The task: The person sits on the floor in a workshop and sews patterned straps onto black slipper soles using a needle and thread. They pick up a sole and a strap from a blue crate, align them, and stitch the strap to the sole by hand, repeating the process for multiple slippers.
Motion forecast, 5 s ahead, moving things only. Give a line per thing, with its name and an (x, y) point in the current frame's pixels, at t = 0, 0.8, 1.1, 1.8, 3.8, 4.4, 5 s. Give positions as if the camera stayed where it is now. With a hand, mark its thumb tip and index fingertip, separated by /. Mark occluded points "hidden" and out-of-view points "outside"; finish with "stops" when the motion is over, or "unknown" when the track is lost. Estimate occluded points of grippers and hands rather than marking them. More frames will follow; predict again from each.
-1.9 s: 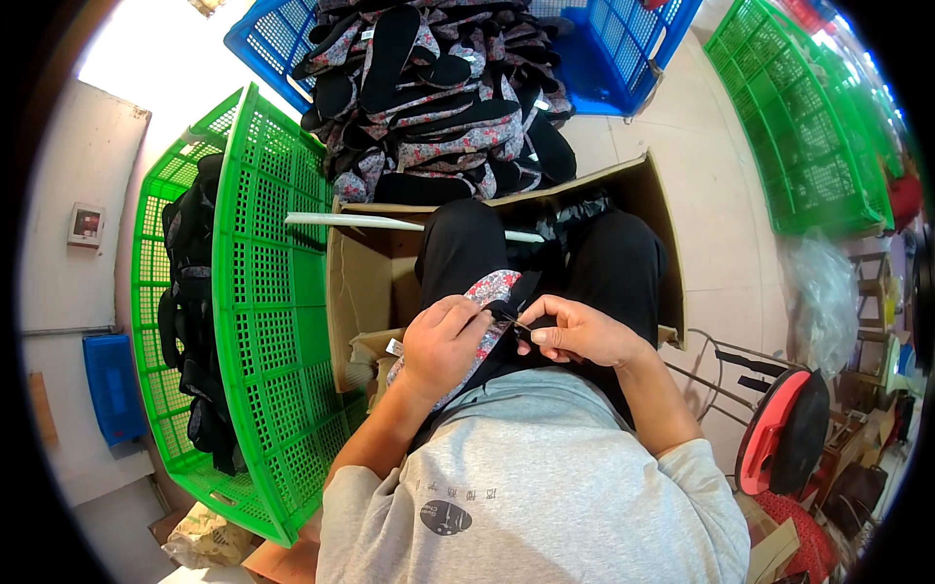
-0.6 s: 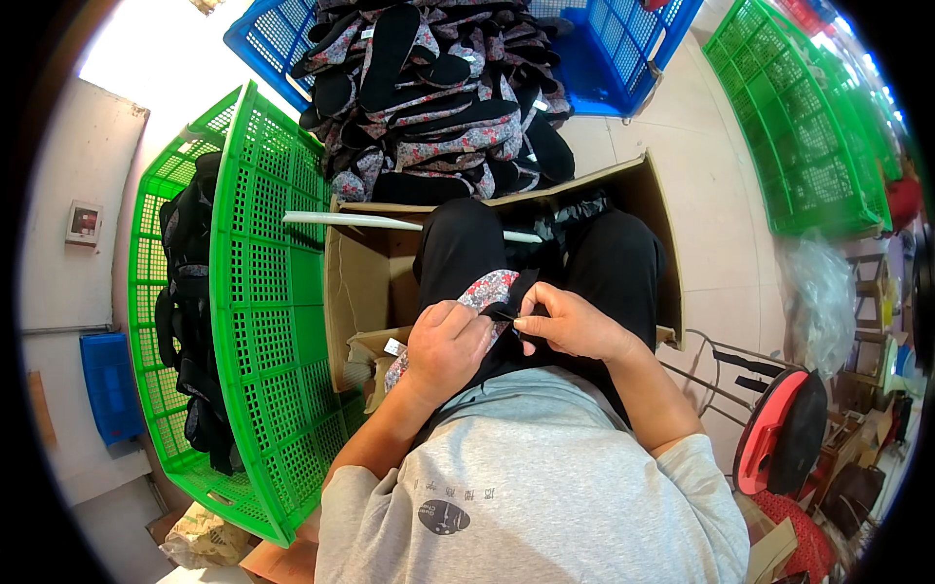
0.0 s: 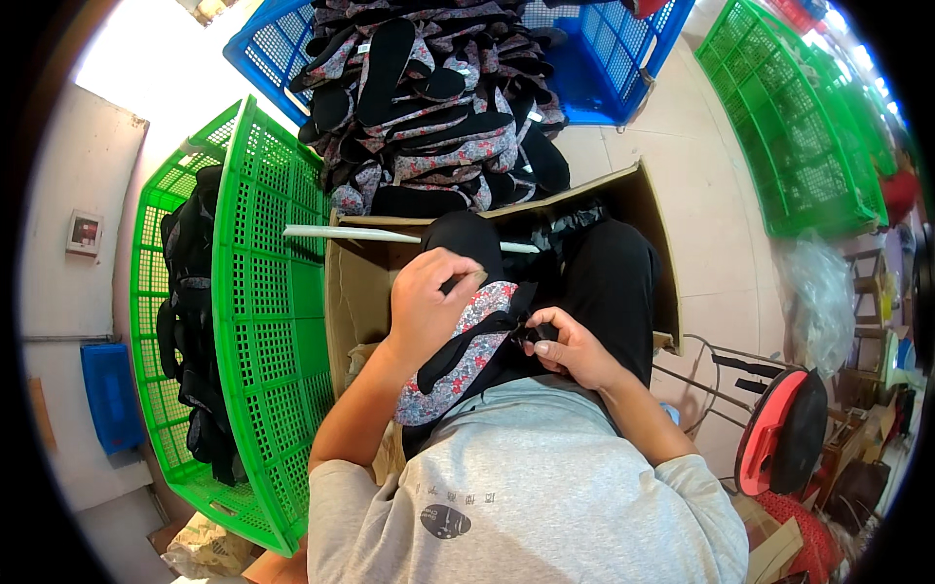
black and floral fabric slipper: (459, 350) (457, 354) (459, 353) (462, 354) (460, 354) (462, 361) (478, 361)
small thread snips: (538, 334) (551, 304) (546, 299) (560, 292) (535, 304) (545, 309) (527, 312)
left hand: (476, 277)/(475, 274) (500, 292)/(494, 291) (520, 283)/(518, 285) (513, 311)/(507, 307) (529, 288)/(517, 296) (498, 322)/(521, 322) (491, 294)/(510, 279)
right hand: (534, 340)/(529, 328) (524, 315)/(523, 308) (517, 309)/(518, 304) (536, 292)/(535, 290) (531, 309)/(531, 314) (556, 307)/(544, 313) (524, 322)/(526, 310)

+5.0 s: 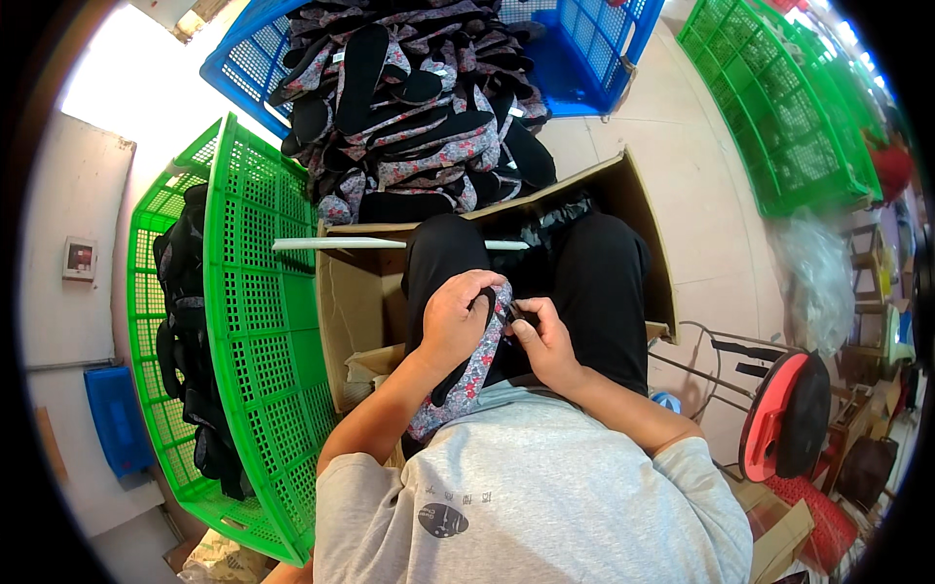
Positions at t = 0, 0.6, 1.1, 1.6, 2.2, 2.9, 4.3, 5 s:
black and floral fabric slipper: (470, 365) (475, 366) (478, 366) (477, 361) (481, 355) (485, 333) (480, 359) (517, 365)
small thread snips: (517, 312) (510, 310) (507, 307) (549, 278) (527, 268) (524, 263) (521, 289) (534, 284)
left hand: (480, 297)/(497, 280) (482, 296)/(496, 279) (485, 297)/(498, 282) (486, 302)/(493, 275) (487, 308)/(475, 303) (498, 266)/(481, 257) (463, 335)/(494, 338) (509, 383)/(533, 358)
right hand: (515, 323)/(516, 310) (506, 321)/(514, 306) (503, 315)/(506, 307) (536, 287)/(533, 282) (515, 266)/(522, 255) (494, 280)/(508, 226) (497, 325)/(485, 299) (529, 319)/(492, 299)

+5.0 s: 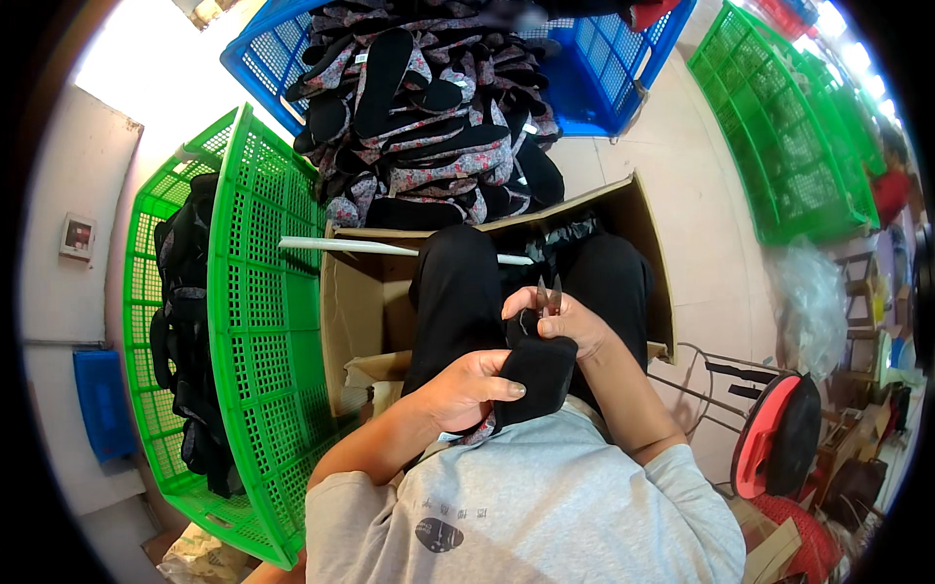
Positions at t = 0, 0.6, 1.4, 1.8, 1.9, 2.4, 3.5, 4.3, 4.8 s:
black and floral fabric slipper: (529, 377) (523, 360) (482, 342) (469, 346) (470, 346) (465, 334) stops
small thread snips: (549, 299) (540, 272) (530, 291) (525, 293) (525, 295) (535, 289) (487, 285) stops
left hand: (520, 394)/(544, 371) (527, 376)/(542, 343) (490, 319)/(491, 311) (475, 284)/(470, 273) (475, 283)/(469, 276) (439, 281)/(439, 281) (464, 274)/(458, 269) stops
right hand: (543, 332)/(507, 311) (510, 296)/(502, 287) (508, 297)/(505, 291) (502, 300)/(497, 295) (501, 301)/(497, 296) (503, 295)/(508, 280) (493, 296)/(497, 278) stops

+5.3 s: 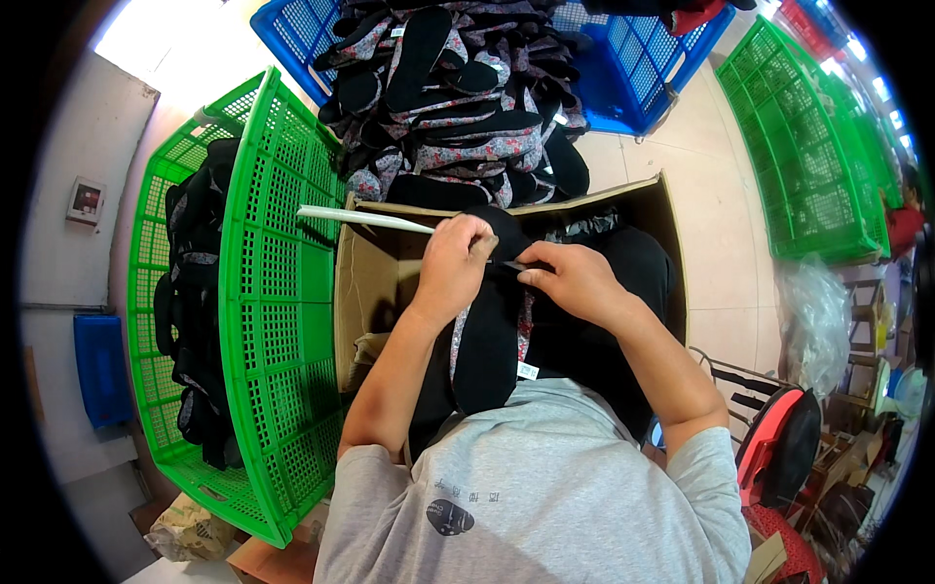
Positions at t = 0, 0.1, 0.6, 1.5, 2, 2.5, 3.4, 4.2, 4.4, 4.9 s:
black and floral fabric slipper: (488, 318) (489, 318) (493, 322) (499, 321) (484, 312) (491, 309) (455, 289) (470, 308) stops
small thread snips: (516, 266) (533, 259) (566, 301) (540, 322) (545, 315) (560, 297) (559, 308) (573, 303) stops
left hand: (491, 241)/(485, 238) (496, 220)/(490, 220) (533, 233)/(546, 230) (490, 276)/(504, 272) (463, 297)/(456, 287) (476, 302)/(468, 279) (406, 290)/(399, 284) (521, 305)/(526, 292) (523, 299)/(524, 291) (531, 262)/(527, 262)
right hand: (526, 277)/(526, 262) (536, 275)/(537, 257) (537, 306)/(538, 296) (522, 324)/(534, 315) (514, 330)/(531, 318) (525, 310)/(536, 297) (527, 329)/(527, 301) (550, 324)/(542, 303) stops

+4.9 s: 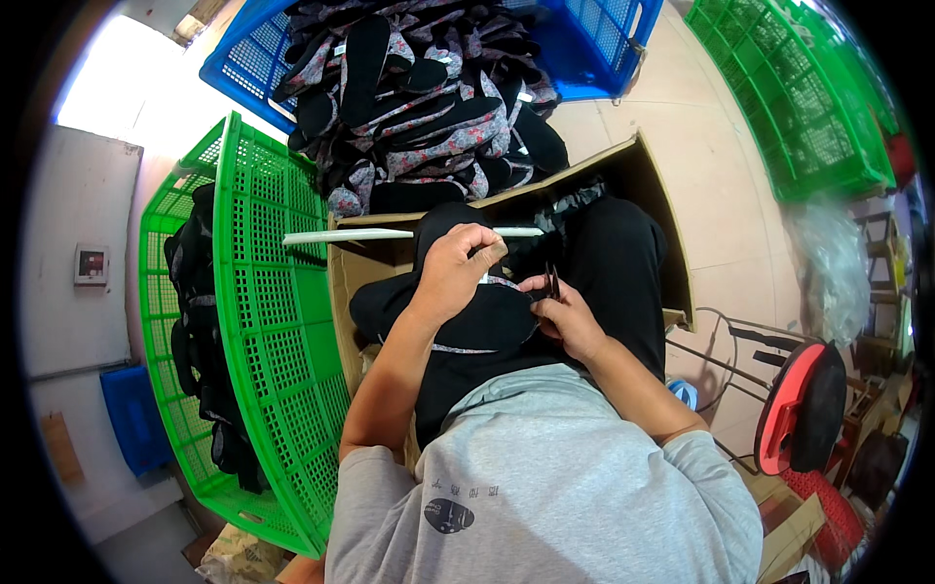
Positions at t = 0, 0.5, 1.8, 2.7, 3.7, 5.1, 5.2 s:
small thread snips: (552, 283) (541, 274) (543, 297) (545, 296) (535, 295) (512, 288) (512, 288)
left hand: (500, 252)/(497, 253) (509, 247)/(508, 244) (499, 247)/(504, 238) (501, 287)/(496, 282) stops
right hand: (534, 307)/(523, 290) (540, 284)/(537, 264) (529, 307)/(524, 287) (526, 313)/(525, 286) (526, 320)/(523, 284) (521, 298)/(515, 286) (520, 299)/(514, 286)

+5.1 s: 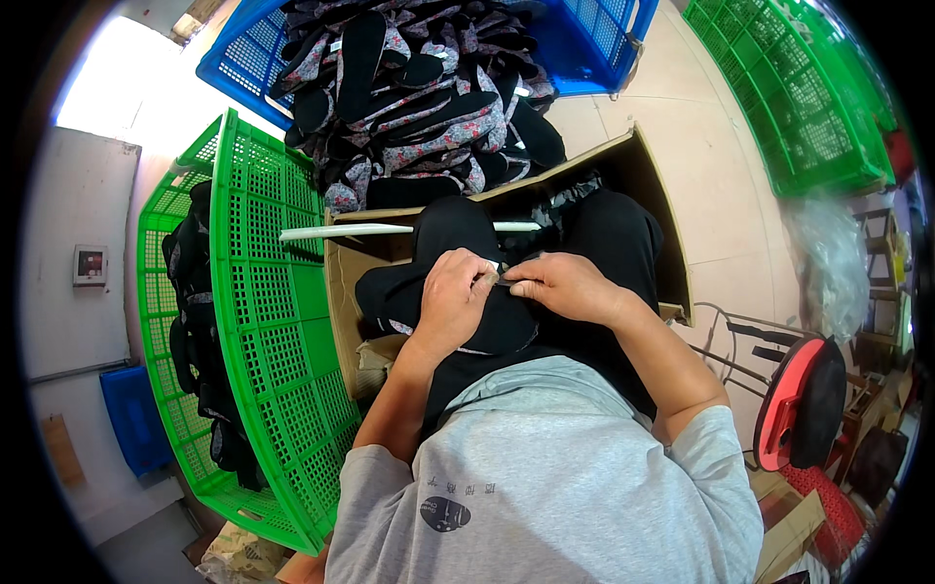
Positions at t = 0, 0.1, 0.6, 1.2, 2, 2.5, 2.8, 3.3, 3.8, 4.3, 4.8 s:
black and floral fabric slipper: (446, 311) (446, 311) (445, 311) (449, 310) (452, 275) (462, 244) (459, 239) (460, 237) (524, 256) (467, 265) (477, 258)
small thread snips: (507, 282) (507, 282) (507, 281) (538, 282) (544, 256) (555, 263) (554, 263) (555, 266) (585, 271) (508, 297) (507, 271)
left hand: (492, 277)/(487, 273) (492, 277)/(487, 273) (491, 276)/(488, 274) (491, 237)/(496, 224) (468, 302)/(474, 256) (496, 256)/(493, 206) (459, 264)/(444, 248) (469, 253)/(459, 245) (517, 247)/(522, 252) (459, 280)/(451, 285) (463, 288)/(457, 279)
right hand: (516, 292)/(510, 280) (515, 292)/(509, 280) (514, 290)/(509, 279) (515, 303)/(506, 277) (524, 268)/(513, 271) (527, 270)/(525, 247) (527, 266)/(522, 250) (527, 275)/(525, 252) (560, 308)/(565, 268) (496, 335)/(489, 304) (492, 287)/(492, 277)

